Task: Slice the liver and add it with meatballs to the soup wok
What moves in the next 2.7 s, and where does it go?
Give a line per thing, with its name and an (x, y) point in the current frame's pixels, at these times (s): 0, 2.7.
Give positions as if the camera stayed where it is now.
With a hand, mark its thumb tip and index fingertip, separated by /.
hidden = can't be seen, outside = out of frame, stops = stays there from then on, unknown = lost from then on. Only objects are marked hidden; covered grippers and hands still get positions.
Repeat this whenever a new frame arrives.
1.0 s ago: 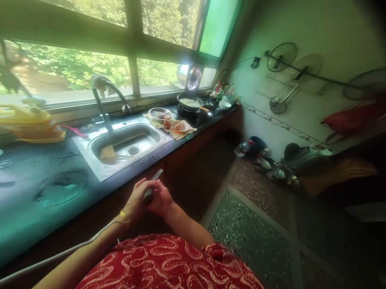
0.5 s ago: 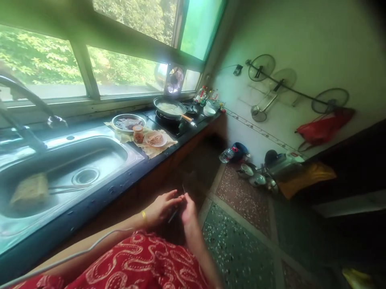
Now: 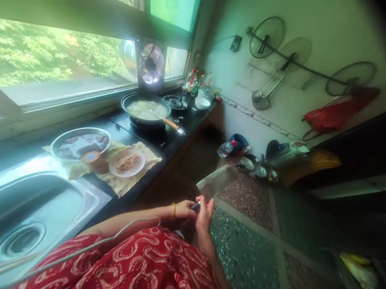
steel cleaver with black handle: (214, 184) outside
large white plate: (203, 101) (158, 203)
left hand: (197, 218)/(196, 213) (228, 287)/(231, 288)
right hand: (203, 196)/(202, 198) (174, 190)/(170, 190)

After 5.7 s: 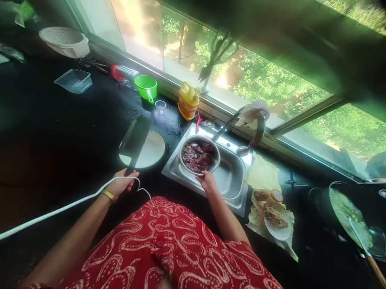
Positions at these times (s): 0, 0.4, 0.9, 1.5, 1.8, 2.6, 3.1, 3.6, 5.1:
steel cleaver with black handle: (135, 142) (115, 132) (170, 131) (206, 177) (210, 187) (215, 195) (233, 207) (242, 219) hidden
metal bowl of liver: (200, 156) (177, 132) (173, 127) stops
piece of raw liver: hidden hidden hidden hidden hidden (182, 123) (211, 139) hidden (210, 148)
left hand: (141, 173)/(136, 175) (116, 164)/(112, 168) (160, 160)/(157, 162) (166, 130)/(172, 128) (170, 127)/(174, 126) (186, 124)/(188, 125) (214, 138)/(216, 129) unknown
right hand: (201, 172)/(203, 170) (178, 147)/(180, 145) (179, 144)/(174, 147) (195, 189)/(198, 195) (199, 194)/(201, 202) (206, 199)/(207, 207) (223, 214)/(224, 221) (234, 223)/(234, 231) unknown

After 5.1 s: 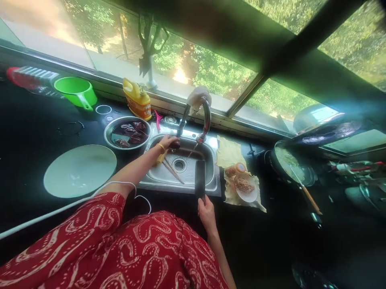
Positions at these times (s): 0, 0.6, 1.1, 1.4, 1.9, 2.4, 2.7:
steel cleaver with black handle: hidden hidden hidden (105, 166) (82, 168) (76, 167) (76, 168)
piece of raw liver: (175, 145) (174, 151) (130, 164) (89, 176) (73, 178) (66, 178) (70, 177)
left hand: (179, 139)/(173, 134) (177, 143)/(175, 143) (132, 160)/(133, 158) (95, 170)/(97, 169) (79, 175)/(81, 170) (70, 171)/(68, 171) (76, 171)/(74, 169)

